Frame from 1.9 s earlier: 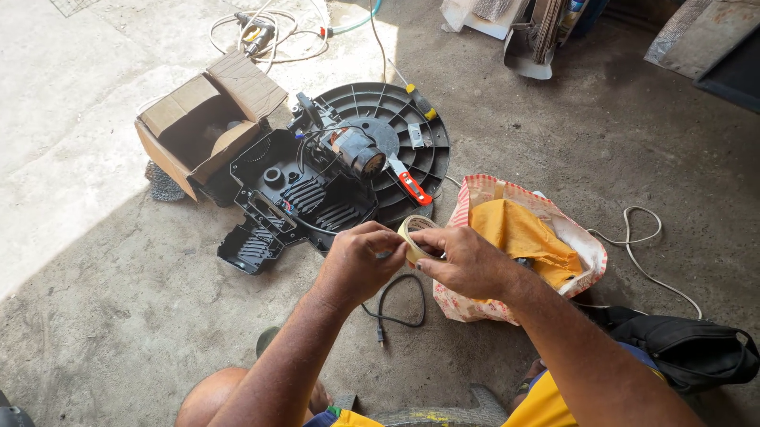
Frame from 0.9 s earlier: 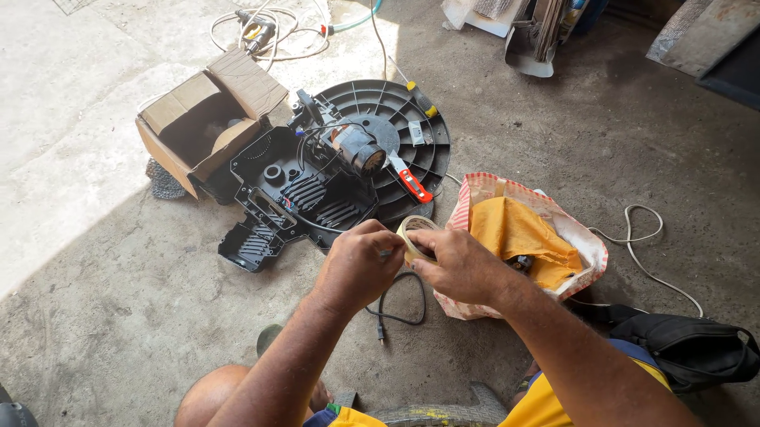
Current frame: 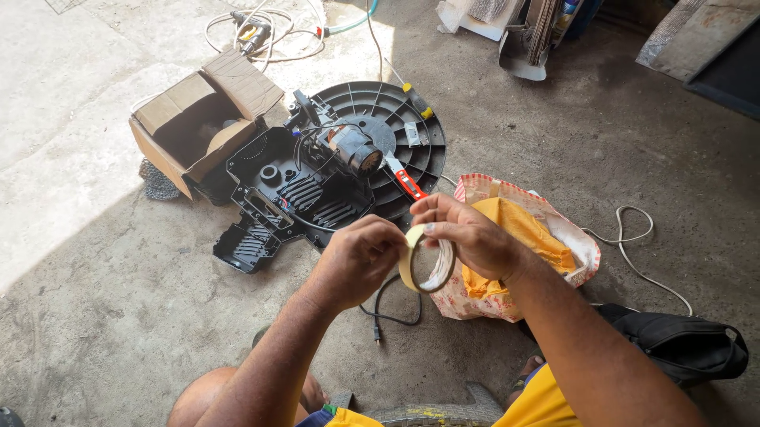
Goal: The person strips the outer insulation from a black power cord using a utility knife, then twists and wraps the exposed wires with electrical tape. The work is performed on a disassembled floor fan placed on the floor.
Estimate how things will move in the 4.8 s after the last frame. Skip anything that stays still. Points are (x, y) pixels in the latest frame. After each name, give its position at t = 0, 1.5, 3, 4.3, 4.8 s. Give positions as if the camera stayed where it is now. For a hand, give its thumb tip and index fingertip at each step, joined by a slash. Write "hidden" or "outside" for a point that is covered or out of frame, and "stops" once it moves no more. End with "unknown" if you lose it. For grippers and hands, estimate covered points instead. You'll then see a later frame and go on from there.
roll of cream masking tape: (426, 257) (406, 233) hidden hidden hidden
strip of cream masking tape: hidden hidden (381, 240) (340, 157) (341, 145)
black power cord: (381, 291) (381, 291) (381, 291) (352, 266) (381, 254)
left hand: (403, 245)/(402, 246) (396, 221)/(377, 226) (322, 203)/(319, 193) (289, 210)/(286, 206) (388, 249)/(386, 248)
right hand: (427, 226)/(416, 212) (405, 236)/(410, 240) (392, 239)/(385, 240) (340, 200)/(345, 153) (343, 186)/(349, 144)

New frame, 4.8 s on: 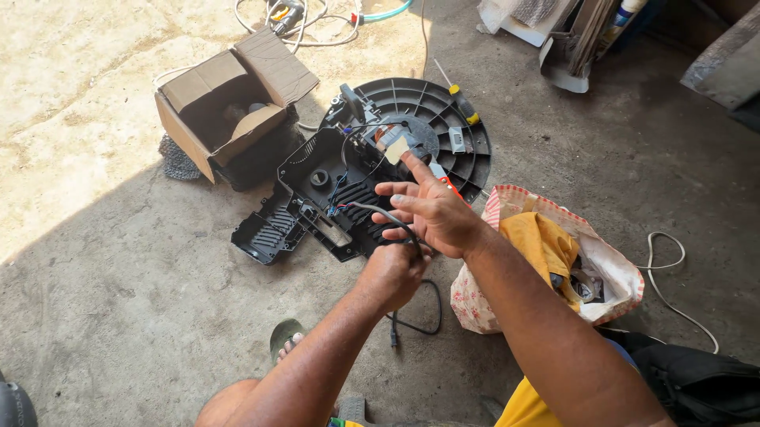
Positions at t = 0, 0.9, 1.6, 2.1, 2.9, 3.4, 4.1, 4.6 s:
strip of cream masking tape: (397, 149) (440, 173) (444, 160) (439, 158) (433, 170) (426, 206) (419, 203) (418, 206)
black power cord: (422, 266) (471, 278) (473, 276) (475, 280) (464, 261) (442, 260) (438, 262) (435, 263)
left hand: (431, 262)/(426, 259) (427, 206)/(423, 194) (437, 226)/(433, 217) (431, 227)/(426, 230) (414, 231)/(414, 221) (407, 219)/(406, 221) (398, 212)/(401, 218) (398, 213)/(402, 216)
right hand: (398, 195)/(402, 149) (450, 244)/(448, 170) (450, 227)/(454, 154) (438, 232)/(450, 154) (446, 217)/(441, 171) (436, 218)/(428, 202) (426, 215)/(418, 197) (426, 209)/(419, 197)

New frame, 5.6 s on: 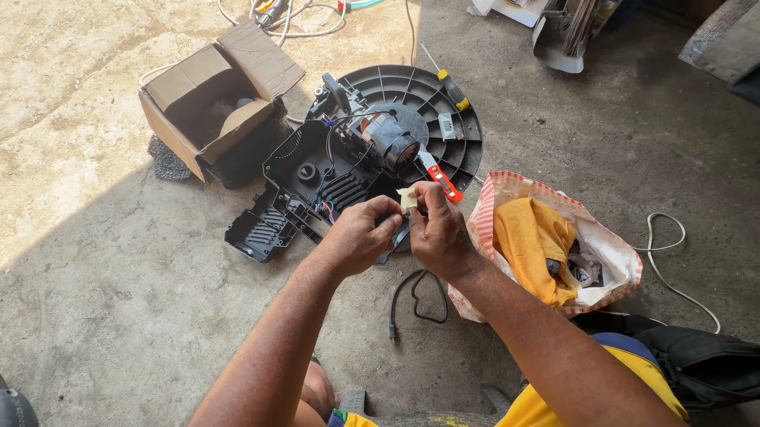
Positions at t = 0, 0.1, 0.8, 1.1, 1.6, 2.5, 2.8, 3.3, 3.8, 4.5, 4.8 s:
strip of cream masking tape: (406, 199) (405, 200) (399, 204) (402, 197) (408, 189) (404, 194) (406, 192) (401, 191) (405, 192) (409, 207) (394, 216)
black power cord: (419, 276) (419, 277) (413, 278) (417, 275) (422, 272) (424, 253) (426, 256) (432, 251) (442, 262) (447, 275) (440, 271)
left hand: (398, 215)/(403, 220) (400, 216)/(403, 221) (396, 226)/(389, 229) (393, 217)/(388, 221) (398, 211)/(398, 220) (396, 208)/(400, 210) (398, 206)/(403, 211) (398, 205)/(400, 211) (404, 216)/(404, 205) (402, 217)/(401, 216) (390, 213)/(394, 221)
right hand: (410, 209)/(413, 192) (411, 213)/(411, 193) (399, 218)/(401, 199) (404, 213)/(408, 188) (406, 204)/(413, 180) (406, 203)/(406, 189) (406, 200)/(407, 186) (414, 202)/(421, 169) (414, 213)/(417, 194) (411, 209)/(415, 194) (401, 215)/(402, 207)

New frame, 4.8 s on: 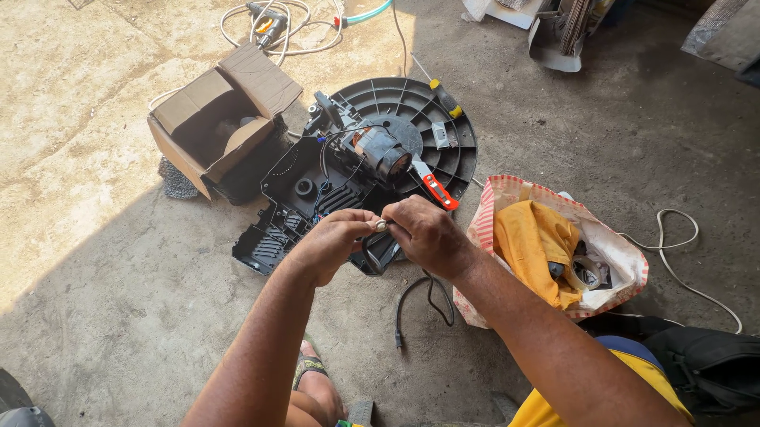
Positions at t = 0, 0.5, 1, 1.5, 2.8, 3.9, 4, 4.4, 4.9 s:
strip of cream masking tape: (381, 225) (387, 217) (389, 216) (388, 226) (395, 220) (379, 224) (383, 227) (391, 229) (399, 231)
black power cord: (429, 279) (424, 272) (410, 269) (412, 267) (418, 260) (413, 272) (415, 271) (422, 272) (427, 266)
left hand: (378, 222)/(383, 229) (375, 221)/(377, 216) (377, 221)/(380, 220) (381, 228)/(382, 226) (388, 230)/(389, 226) (373, 219)/(380, 217) (374, 221)/(376, 212) (384, 235)/(383, 229) (389, 238)/(395, 230)
right hand: (388, 224)/(387, 216) (396, 225)/(397, 209) (391, 210)/(390, 215) (392, 224)/(395, 225) (396, 211)/(390, 187) (385, 236)/(380, 220) (383, 233)/(382, 219) (392, 215)/(394, 230) (399, 217)/(390, 204)

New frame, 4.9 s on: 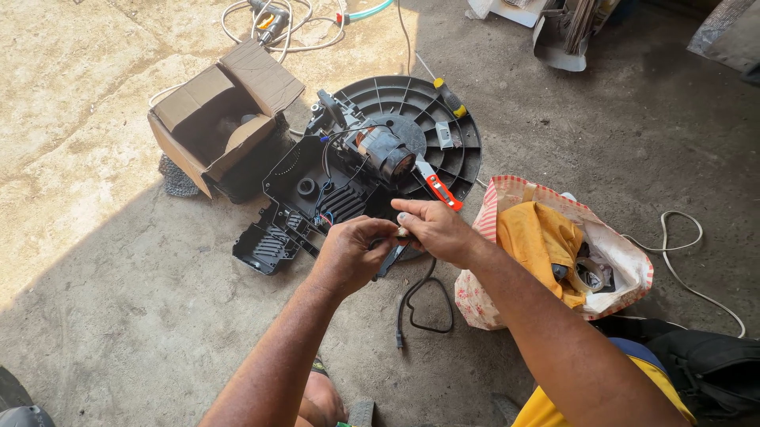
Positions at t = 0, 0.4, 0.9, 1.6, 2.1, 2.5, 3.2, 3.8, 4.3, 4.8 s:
strip of cream masking tape: (403, 231) hidden hidden (385, 233) (391, 237) (391, 238) (392, 244) (386, 245) stops
black power cord: (431, 267) (437, 279) (426, 276) (425, 265) (440, 277) (443, 277) (441, 280) (412, 291) stops
left hand: (393, 239)/(399, 231) (393, 233)/(387, 234) (387, 236)/(380, 231) (386, 236)/(391, 234) (383, 242)/(388, 241) (381, 233)/(392, 235) (383, 239)/(388, 251) (382, 246)/(382, 261) stops
right hand: (402, 217)/(393, 204) (402, 228)/(393, 212) (394, 228)/(386, 223) (402, 235)/(394, 227) (409, 239)/(402, 229) (411, 236)/(401, 230) (402, 244)/(397, 239) (398, 248)/(396, 245) (392, 248)/(390, 243) (391, 247)/(393, 244)

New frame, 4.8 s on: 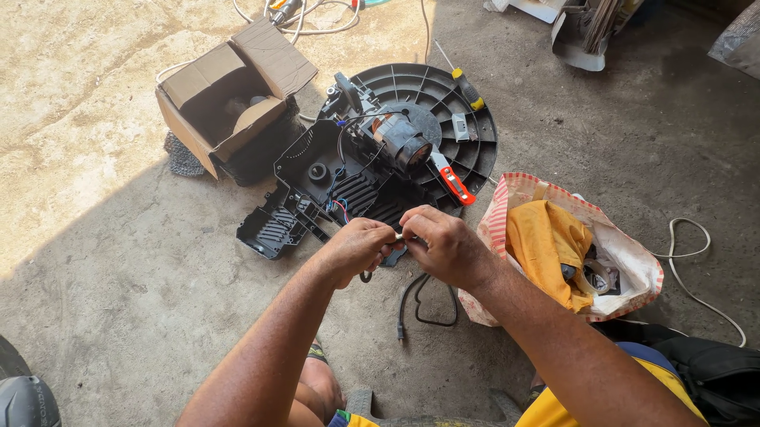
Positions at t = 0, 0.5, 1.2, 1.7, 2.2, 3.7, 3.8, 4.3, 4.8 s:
roll of cream masking tape: (600, 278) (600, 278) (600, 278) (600, 278) (600, 278) (580, 264) (574, 265) (591, 244) (489, 224)
strip of cream masking tape: (398, 236) (396, 236) (420, 208) (421, 225) (421, 230) hidden hidden hidden (423, 242)
black power cord: (422, 281) (418, 281) (442, 247) (440, 258) (441, 260) (427, 249) (423, 250) (422, 251) (426, 255)
left hand: (394, 236)/(399, 251) (390, 236)/(396, 248) (404, 232)/(405, 229) (417, 222)/(418, 221) (416, 230)/(421, 227) (410, 220)/(416, 212) (412, 220)/(418, 209) (423, 222)/(432, 224) (448, 260)/(442, 240)
right hand: (407, 238)/(410, 234) (407, 237)/(406, 237) (430, 209)/(426, 214) (430, 226)/(420, 228) (425, 223)/(421, 225) (584, 266)/(582, 265) (576, 284)/(581, 281) (588, 252)/(582, 251) (506, 230)/(488, 224)

